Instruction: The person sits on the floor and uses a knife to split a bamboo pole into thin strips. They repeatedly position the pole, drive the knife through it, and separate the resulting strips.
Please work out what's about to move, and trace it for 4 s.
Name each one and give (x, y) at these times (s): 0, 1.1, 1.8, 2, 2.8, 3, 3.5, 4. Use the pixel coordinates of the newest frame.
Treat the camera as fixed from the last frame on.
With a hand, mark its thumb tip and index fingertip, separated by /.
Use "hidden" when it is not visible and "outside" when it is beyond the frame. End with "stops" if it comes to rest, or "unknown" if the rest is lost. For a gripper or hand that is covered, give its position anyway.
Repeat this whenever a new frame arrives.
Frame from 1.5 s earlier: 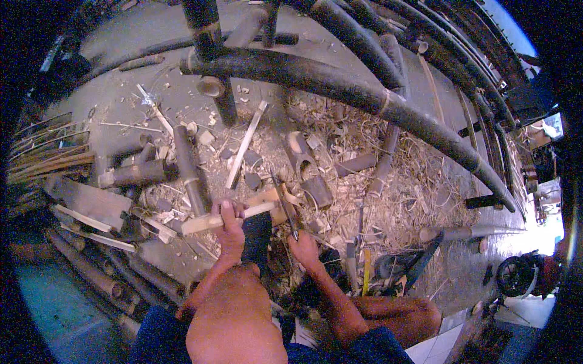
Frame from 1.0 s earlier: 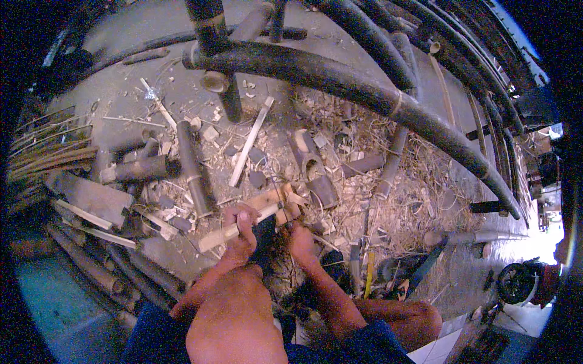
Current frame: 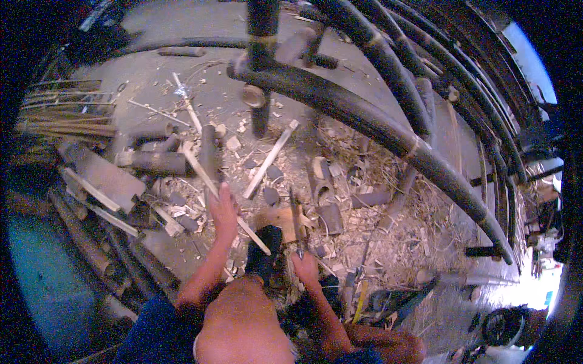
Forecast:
long-bladed knife: (296, 221) (307, 228) (305, 233) (305, 226) (273, 195) (261, 189) (258, 199) (283, 213)
pale bamboo strip: (225, 201) (201, 249) (201, 249) (201, 249) hidden hidden hidden hidden
bamboo strip with one dark side: (271, 158) (271, 159) (205, 171) (207, 179) (254, 205) (260, 211) (270, 215) (257, 208)
left hand: (226, 185)/(230, 197) (249, 205)/(244, 190) (182, 164)/(181, 159) (174, 149)/(180, 150) (214, 172)/(230, 188) (230, 179)/(242, 190) (239, 184)/(245, 197) (223, 173)/(231, 169)
right hand: (293, 257)/(298, 264) (300, 259)/(304, 264) (299, 262)/(305, 263) (299, 260)/(304, 262) (278, 249)/(285, 248) (270, 247)/(278, 244) (271, 242)/(280, 235) (276, 240)/(285, 237)

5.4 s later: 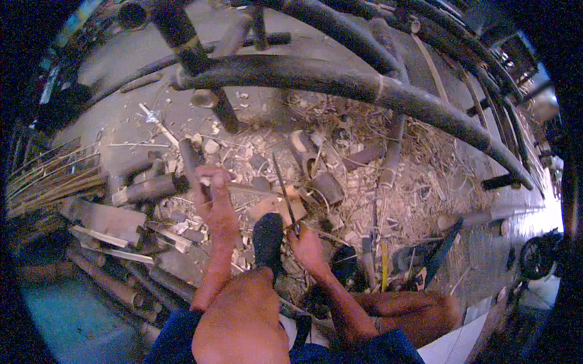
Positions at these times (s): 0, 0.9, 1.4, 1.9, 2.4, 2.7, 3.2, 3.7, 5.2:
long-bladed knife: (285, 195) (236, 209) (261, 195) (251, 206) (287, 201) (291, 198) (301, 203) (303, 201) (298, 212)
bamboo strip with one dark side: (241, 188) (250, 199) (236, 197) (235, 198) (232, 200) (236, 199) (241, 217) (253, 241) (237, 193)
left hand: (216, 176)/(217, 170) (217, 191)/(214, 193) (197, 191)/(198, 192) (192, 194)/(194, 195) (192, 194)/(194, 194) (193, 197)/(193, 197) (241, 222)/(237, 213) (265, 221)/(272, 218) (209, 171)/(208, 165)
right hand: (290, 232)/(298, 230) (263, 231)/(273, 222) (267, 227)/(277, 219) (277, 227)/(286, 223) (289, 226)/(297, 227) (294, 224)/(303, 223) (307, 232)/(315, 233) (306, 236)/(313, 237) (299, 242)/(310, 233)

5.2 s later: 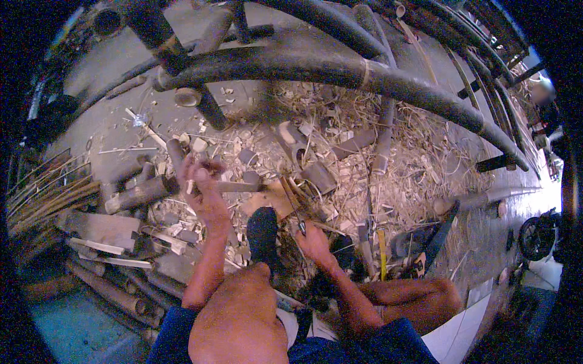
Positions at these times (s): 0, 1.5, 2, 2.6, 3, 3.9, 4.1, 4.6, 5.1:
long-bladed knife: (291, 202) (279, 191) (251, 193) (263, 204) (249, 209) (274, 199) (267, 198) (271, 204) (254, 175)
bamboo strip with one dark side: (226, 187) (235, 184) (235, 196) (237, 203) (227, 204) (209, 192) (215, 189) (215, 190) (227, 189)
left hand: (196, 167)/(194, 161) (178, 178)/(194, 179) (195, 179)/(200, 187) (197, 194)/(207, 207) (185, 195)/(199, 209) (158, 200)/(182, 190) (171, 190)/(189, 181) (179, 182)/(195, 179) (201, 182)/(213, 192)
right hand: (295, 232)/(305, 222) (291, 218)/(300, 214) (265, 220)/(274, 212) (273, 230)/(281, 221) (269, 233)/(275, 225) (282, 233)/(290, 229) (278, 238)/(288, 234) (280, 240)/(288, 237) (272, 240)/(282, 233)

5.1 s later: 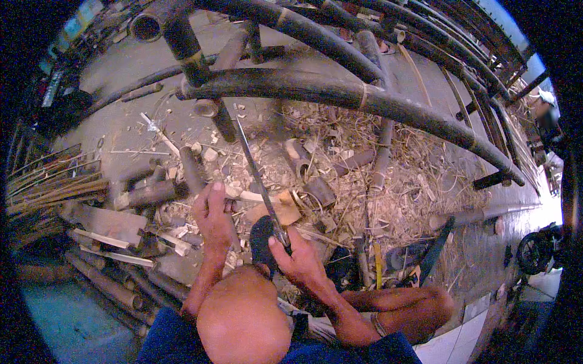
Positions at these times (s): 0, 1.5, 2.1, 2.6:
long-bladed knife: (261, 185) (246, 180) (254, 183) (247, 193)
left hand: (215, 185)/(225, 195) (224, 196)/(232, 211) (228, 192)/(234, 209) (210, 192)/(222, 202)
right hand: (274, 244)/(284, 240) (262, 234)/(273, 225) (266, 234)/(275, 222) (255, 233)/(265, 224)

